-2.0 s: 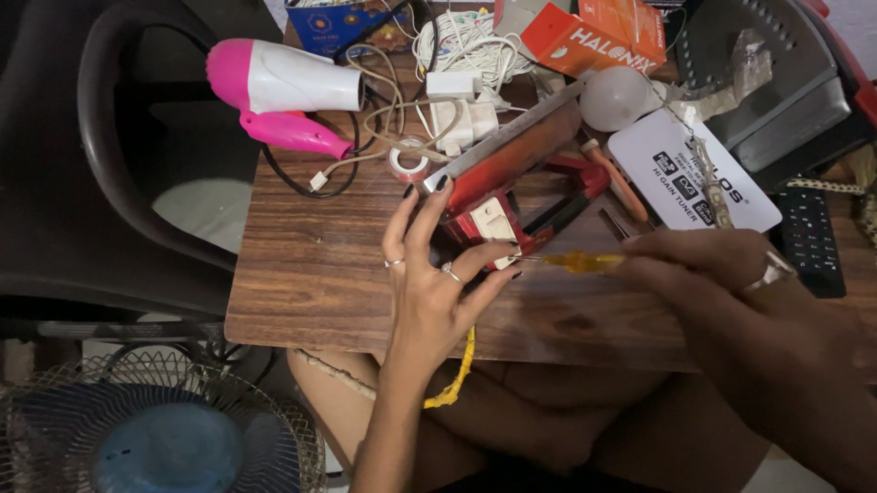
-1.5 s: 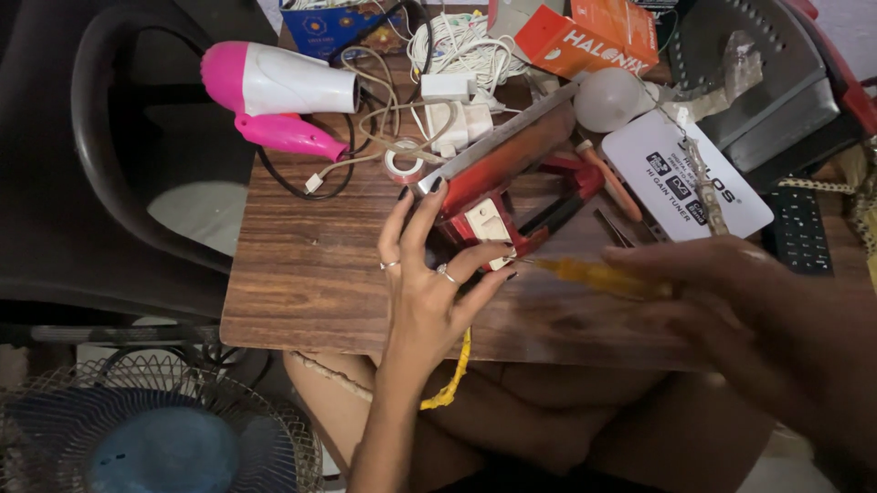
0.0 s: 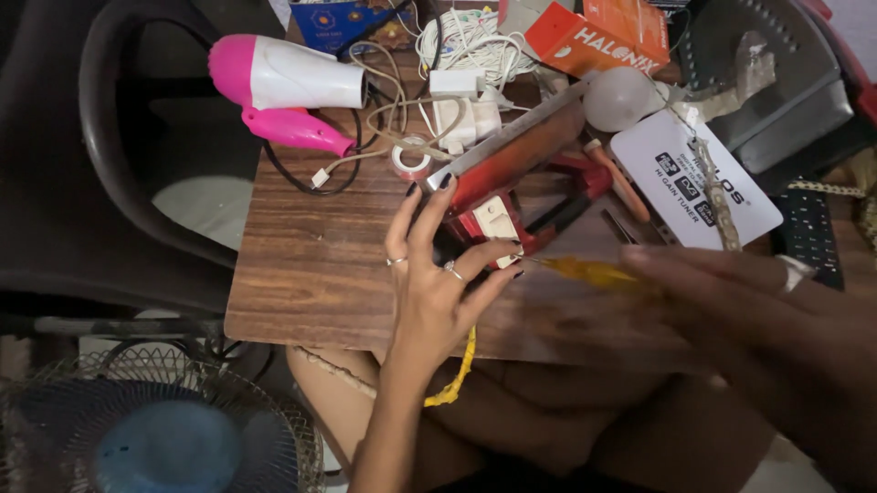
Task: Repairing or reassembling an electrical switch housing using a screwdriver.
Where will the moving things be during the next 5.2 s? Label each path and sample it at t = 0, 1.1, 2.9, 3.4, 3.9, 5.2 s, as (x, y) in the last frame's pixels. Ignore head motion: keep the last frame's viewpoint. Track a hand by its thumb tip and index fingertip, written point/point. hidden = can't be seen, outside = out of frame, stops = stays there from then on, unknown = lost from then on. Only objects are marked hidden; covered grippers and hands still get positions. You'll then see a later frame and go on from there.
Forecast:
yellow screwdriver: (592, 273) (607, 258) hidden hidden (583, 246) (612, 278)
white electrical switch: (497, 227) (500, 228) hidden hidden (518, 207) (513, 222)
red clothes iron with yellow-taped cord: (521, 175) (525, 175) hidden hidden (545, 156) (539, 164)
right hand: (685, 314)/(642, 255) (644, 276)/(672, 229) unknown

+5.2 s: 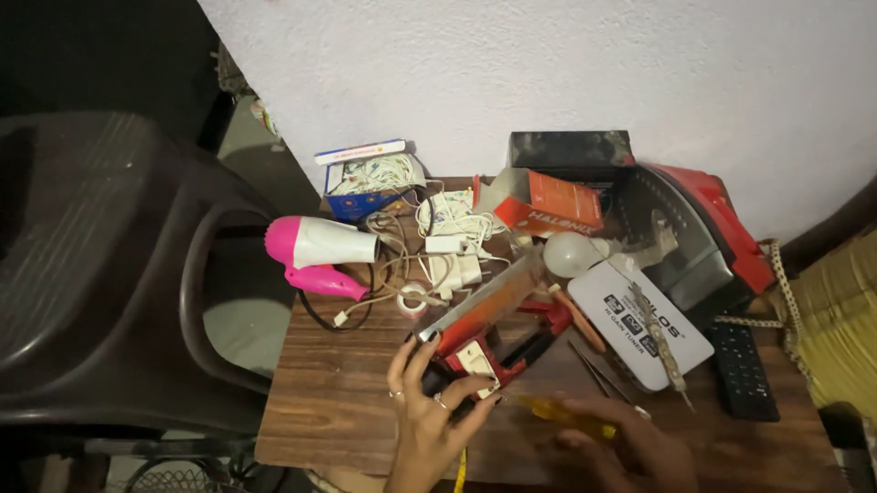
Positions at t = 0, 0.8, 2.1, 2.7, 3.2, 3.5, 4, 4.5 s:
yellow screwdriver: (555, 411) (555, 409) (549, 395) (521, 392) (521, 393) (521, 393) (521, 394) (541, 400)
right hand: (569, 440)/(570, 404) (570, 435)/(570, 396) (547, 401)/(572, 389) (524, 416)/(541, 391) (561, 427)/(520, 392) (559, 399)/(567, 380) (567, 444)/(532, 411) (549, 443)/(559, 395)

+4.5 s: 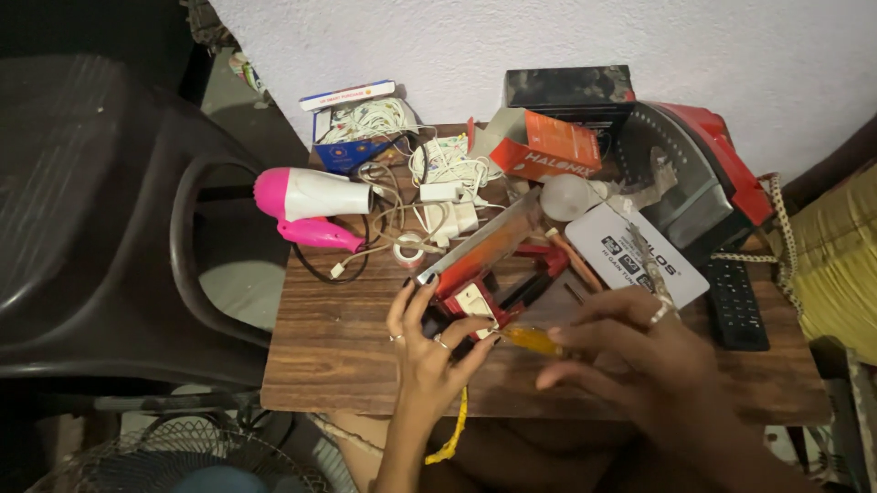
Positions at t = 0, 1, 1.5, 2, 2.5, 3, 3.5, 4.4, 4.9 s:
yellow screwdriver: (540, 341) (539, 342) (543, 337) (536, 342) (550, 332) (546, 329) (547, 326) (535, 323) (532, 339)
right hand: (548, 382)/(558, 335) (560, 384)/(559, 345) (589, 374)/(576, 335) (601, 406)/(555, 370) (579, 359)/(587, 326) (620, 364)/(565, 327) (583, 340)/(596, 338) (612, 347)/(560, 310) (582, 373)/(550, 357)

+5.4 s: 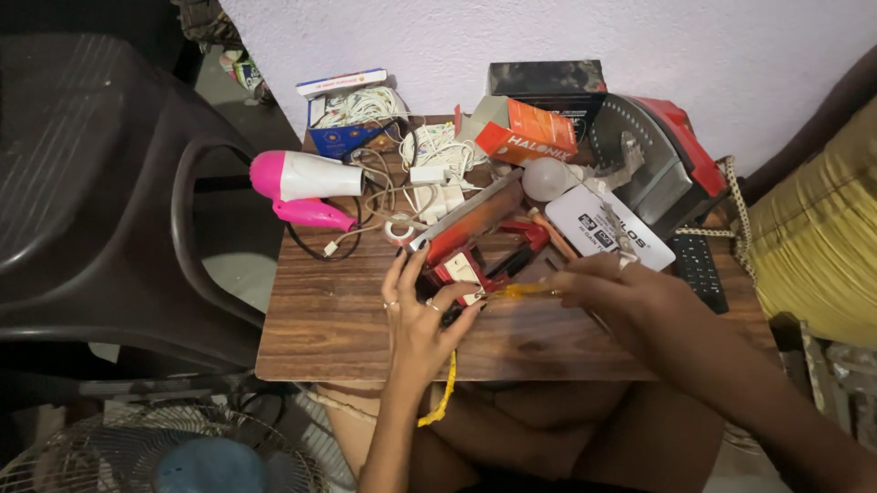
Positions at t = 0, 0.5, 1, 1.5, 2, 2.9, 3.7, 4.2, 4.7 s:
yellow screwdriver: (528, 290) (513, 300) (538, 295) (584, 304) (516, 287) hidden hidden hidden hidden
left hand: (476, 304)/(469, 287) (477, 303)/(470, 286) (477, 301)/(470, 284) (477, 301)/(471, 283) (480, 301)/(472, 280) (476, 303)/(459, 262) stops
right hand: (588, 309)/(556, 283) (589, 338)/(528, 301) (588, 312)/(579, 292) (644, 324)/(622, 295) (517, 318)/(522, 296) (507, 321)/(475, 296) (507, 342)/(474, 305) (487, 300)/(483, 284) (479, 297)/(481, 279)

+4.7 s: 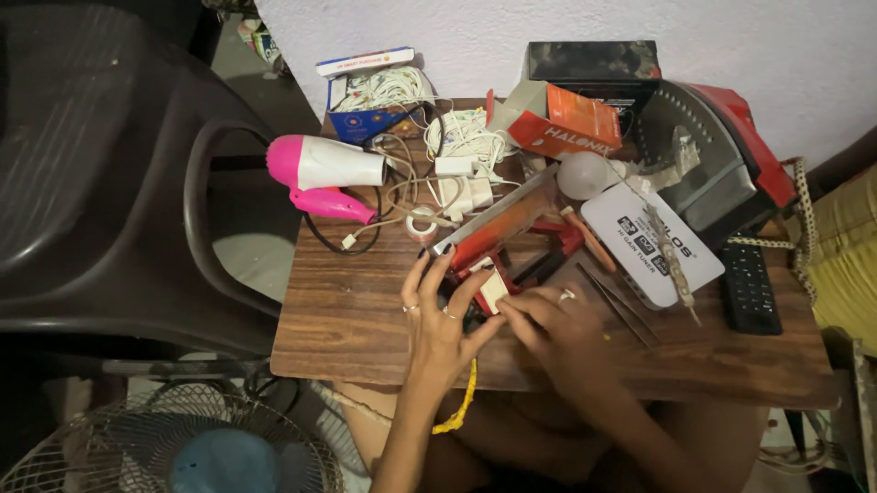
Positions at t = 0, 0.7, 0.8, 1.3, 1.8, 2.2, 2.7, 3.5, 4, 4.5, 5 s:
red clothes iron with yellow-taped cord: (506, 237) (506, 235) (507, 234) (507, 235) (506, 235) (505, 233) (506, 230) (504, 231) (510, 232) (518, 228) (519, 224)
left hand: (503, 316)/(485, 272) (502, 313)/(484, 270) (504, 312)/(486, 270) (500, 312)/(484, 273) (501, 312)/(483, 272) (501, 310)/(485, 270) (501, 308)/(485, 268) (501, 307)/(485, 268) (504, 307)/(485, 266) (505, 299)/(482, 256) (509, 300)/(479, 256)
right hand: (507, 313)/(510, 296) (533, 327)/(508, 300) (528, 337)/(502, 305) (515, 317)/(506, 296) (506, 330)/(500, 311) (511, 311)/(512, 290) (524, 337)/(503, 310) (521, 314)/(513, 296) (557, 329)/(561, 318) (564, 344)/(566, 329) (567, 337)/(567, 319)

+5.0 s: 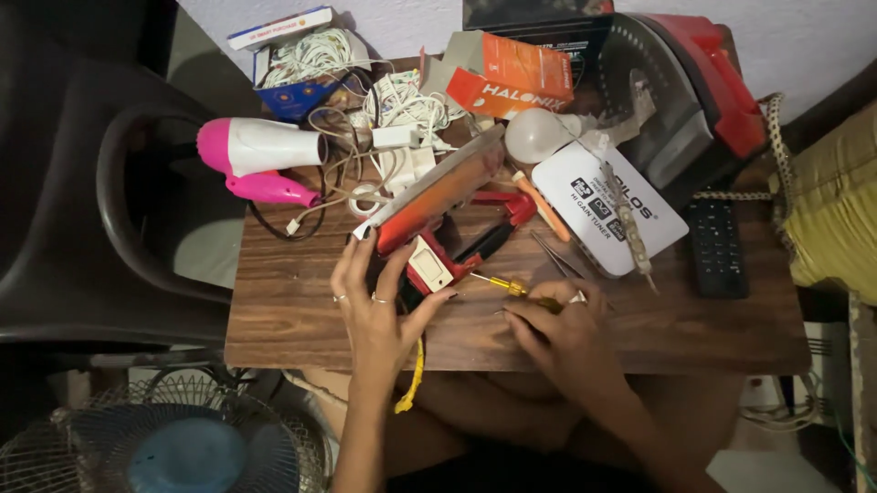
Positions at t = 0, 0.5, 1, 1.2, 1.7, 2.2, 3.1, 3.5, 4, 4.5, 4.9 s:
white electrical switch: (428, 264) (426, 264) (410, 261) (411, 261) (410, 265) (416, 262) (426, 252) (423, 253) (424, 247) (425, 249) (430, 252)
red clothes iron with yellow-taped cord: (451, 210) (443, 211) (427, 211) (422, 214) (414, 219) (415, 220) (400, 228) (399, 227) (405, 218) (426, 210) (431, 203)
left hand: (447, 291)/(406, 248) (448, 293)/(403, 249) (432, 292)/(353, 237) (429, 288)/(345, 241) (425, 286)/(344, 239) (427, 295)/(345, 241) (429, 290)/(323, 225) (430, 289)/(329, 225) (434, 291)/(332, 222) (441, 289)/(351, 219) (442, 285)/(354, 214)
right hand: (512, 325)/(511, 306) (506, 325)/(501, 303) (408, 289)/(421, 248) (408, 286)/(416, 249) (411, 283)/(420, 256) (413, 279)/(424, 251) (430, 264)/(437, 248) (425, 267)/(432, 249) (422, 263)/(427, 235) (424, 271)/(431, 239) (427, 269)/(428, 236)

